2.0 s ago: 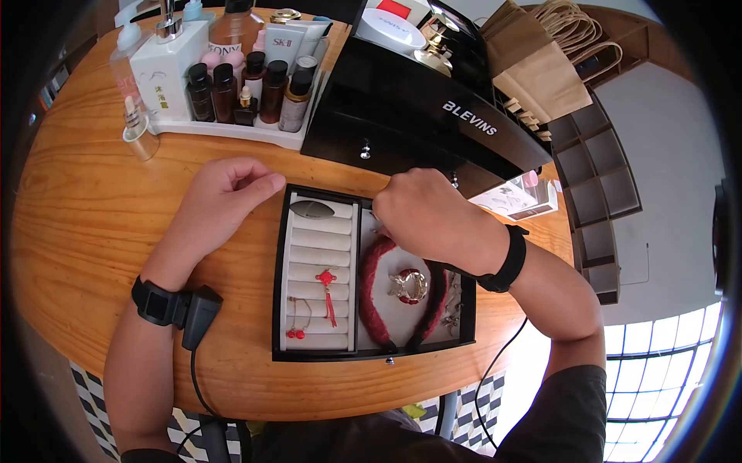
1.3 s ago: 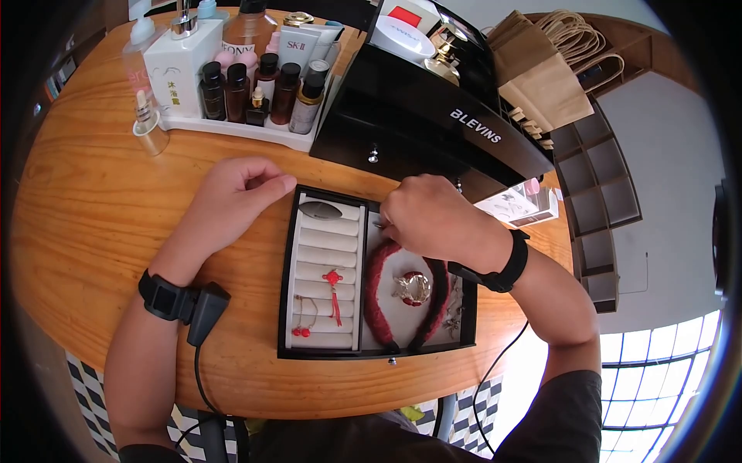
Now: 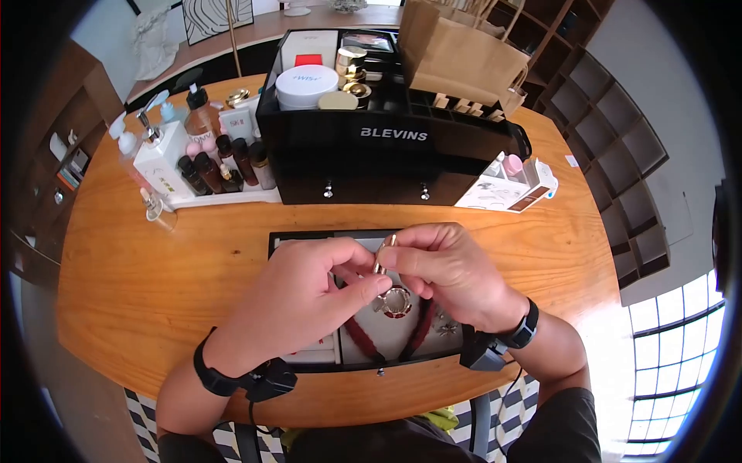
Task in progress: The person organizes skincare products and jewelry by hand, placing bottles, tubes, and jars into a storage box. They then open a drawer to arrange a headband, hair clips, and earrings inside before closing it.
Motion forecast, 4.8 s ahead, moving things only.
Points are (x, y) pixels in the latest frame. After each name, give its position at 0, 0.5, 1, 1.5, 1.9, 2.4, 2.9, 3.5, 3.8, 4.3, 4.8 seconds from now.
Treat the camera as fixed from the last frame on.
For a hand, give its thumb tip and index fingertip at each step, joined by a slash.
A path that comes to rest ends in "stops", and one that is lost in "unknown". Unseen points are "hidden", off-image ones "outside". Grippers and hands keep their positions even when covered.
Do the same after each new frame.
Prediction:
slim silver hair clip: (378, 266) (367, 197) (381, 214) (372, 214) (372, 214) (382, 233) (385, 237) (383, 236) (383, 235) (376, 238) (383, 229)
gold alligator hair clip: (387, 249) (376, 197) (390, 222) (385, 225) (384, 228) (399, 224) (396, 227) (396, 227) (401, 221) (403, 218) (404, 215)
left hand: (378, 284)/(372, 276) (367, 213)/(382, 216) (384, 232)/(388, 226) (379, 233)/(387, 232) (378, 232)/(386, 235) (383, 246)/(387, 244) (384, 250)/(383, 242) (385, 249)/(384, 240) (375, 228)/(386, 251) (351, 202)/(378, 260) (368, 238)/(383, 260)
right hand: (388, 255)/(376, 257) (400, 219)/(380, 220) (408, 220)/(390, 231) (395, 238)/(377, 240) (389, 248)/(378, 248) (413, 239)/(405, 241) (410, 242)/(402, 245) (406, 243)/(400, 247) (409, 240)/(404, 244) (410, 238)/(407, 237) (410, 235)/(410, 232)

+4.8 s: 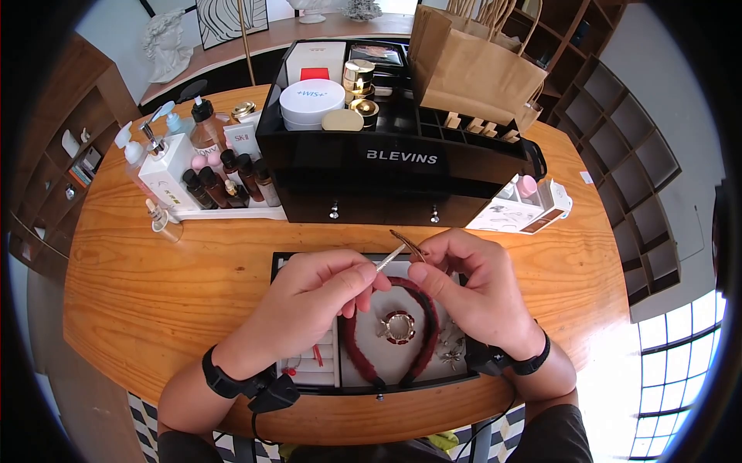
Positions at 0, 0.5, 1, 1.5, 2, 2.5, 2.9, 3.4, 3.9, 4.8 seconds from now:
slim silver hair clip: (386, 260) (392, 262) (386, 251) (370, 239) (378, 248) (370, 258) stops
gold alligator hair clip: (409, 245) (418, 245) (432, 236) (422, 257) (412, 262) (413, 263) (412, 272) stops
left hand: (369, 270)/(385, 291) (374, 272)/(384, 295) (371, 268)/(377, 274) (347, 259)/(355, 239) (361, 272)/(368, 247) (351, 273)/(352, 257) (334, 265)/(336, 253) (340, 268)/(344, 256) (345, 269)/(348, 254) (347, 268)/(350, 251)
right hand: (414, 268)/(415, 263) (425, 265)/(422, 258) (435, 257)/(438, 266) (432, 270)/(432, 277) (424, 276)/(420, 277) (426, 278)/(424, 280) (426, 284)/(425, 285) (425, 287)/(424, 288) (421, 287)/(421, 289) (423, 281)/(418, 295)

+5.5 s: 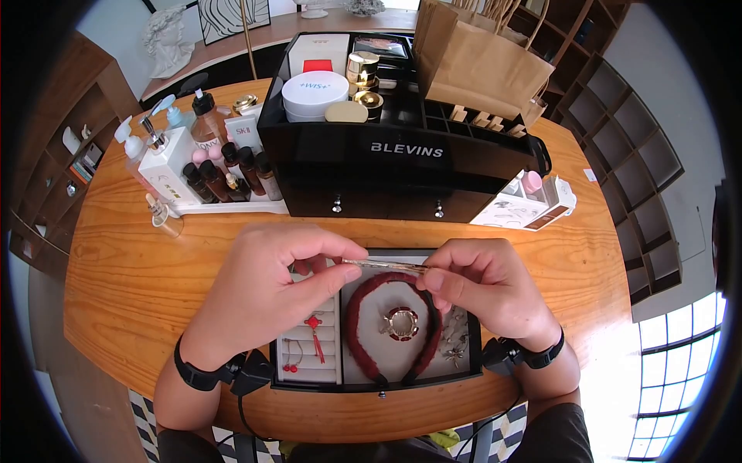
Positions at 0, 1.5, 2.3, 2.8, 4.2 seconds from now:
right hand: (426, 277)/(422, 288) (421, 277)/(421, 268) (426, 270)/(422, 279) (427, 279)/(422, 285) (424, 283)/(420, 287)

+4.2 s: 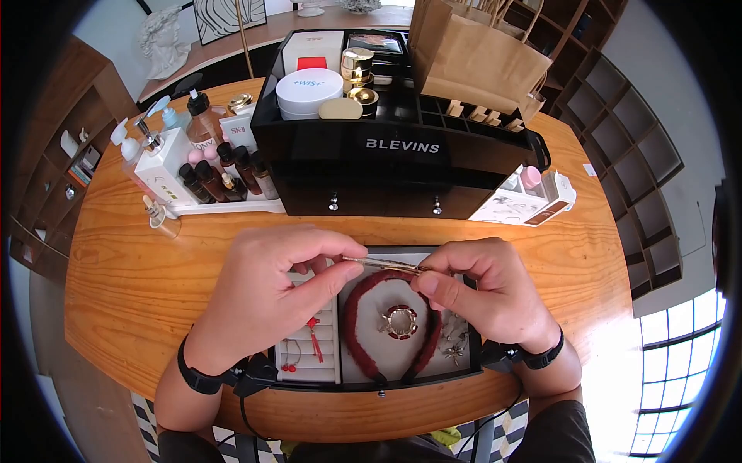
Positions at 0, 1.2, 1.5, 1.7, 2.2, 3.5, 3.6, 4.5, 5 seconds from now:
slim silver hair clip: (371, 262) (356, 275) (317, 239) (320, 251) (347, 265) (381, 261) stops
gold alligator hair clip: (407, 270) (400, 280) (397, 259) (375, 255) hidden (367, 266) stops
left hand: (350, 273)/(357, 253) (345, 283)/(349, 272) (290, 251)/(292, 242) (291, 259)/(289, 251) (337, 274)/(335, 267) (359, 269)/(358, 265) stops
right hand: (421, 282)/(417, 285) (412, 292)/(406, 302) (399, 274)/(404, 281) (377, 271)/(387, 266) (471, 270)/(467, 269) (499, 272)/(489, 280) stops

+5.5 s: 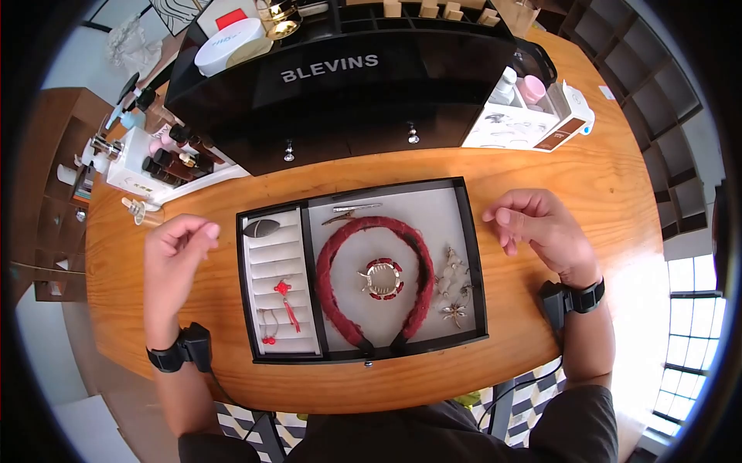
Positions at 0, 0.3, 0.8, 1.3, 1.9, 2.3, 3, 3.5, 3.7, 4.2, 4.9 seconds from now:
round red and gold claw clip: (383, 279) (383, 279) (383, 279) (379, 280) (396, 261) (360, 243) (363, 255) (372, 258) (370, 252) (380, 230) (379, 228)
left hand: (214, 226)/(215, 231) (195, 212)/(208, 217) (196, 220)/(212, 219) (206, 222)/(218, 222) (205, 225)/(217, 226) (330, 311)/(305, 261) (338, 312)/(322, 280) (331, 287)/(325, 277) (330, 284)/(326, 269) (325, 305)/(360, 233) (320, 320)/(366, 224)
right hand: (498, 211)/(487, 220) (490, 209)/(482, 210) (412, 274)/(408, 247) (372, 302)/(359, 276) (399, 274)/(387, 241) (382, 232)/(356, 210) (380, 262)/(371, 238) (411, 269)/(395, 242) (408, 260)/(396, 240) (421, 239)/(407, 214) (412, 234)/(405, 211)

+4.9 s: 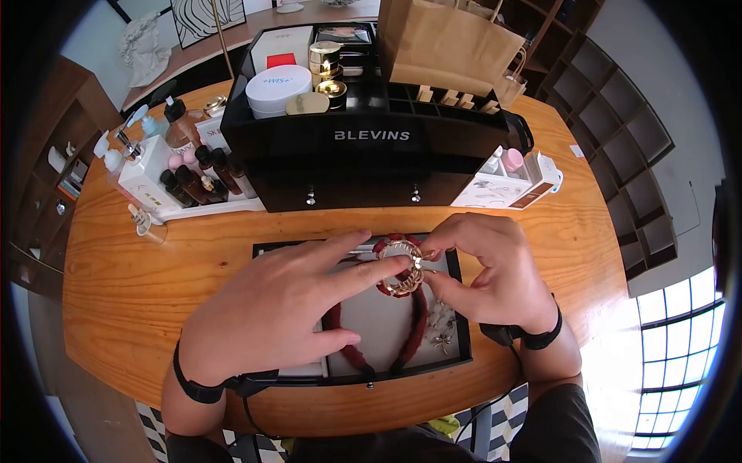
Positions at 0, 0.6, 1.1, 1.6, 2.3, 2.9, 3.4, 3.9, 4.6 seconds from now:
round red and gold claw clip: (399, 266) (397, 268) (405, 266) (380, 279) (376, 285) (380, 282) (382, 270) (388, 277) (405, 265)
left hand: (350, 337)/(400, 261) (352, 336)/(394, 264) (338, 302)/(320, 288) (369, 310)/(374, 254) (377, 307)/(383, 262) (385, 317)/(372, 251) (373, 309)/(374, 240) (372, 300)/(379, 244) (370, 300)/(370, 246)
right hand: (430, 270)/(430, 253) (432, 272)/(431, 255) (440, 278)/(442, 258) (417, 291)/(414, 269) (414, 298)/(412, 274) (408, 307)/(401, 254) (410, 295)/(404, 245) (408, 297)/(406, 245) (411, 302)/(407, 232)

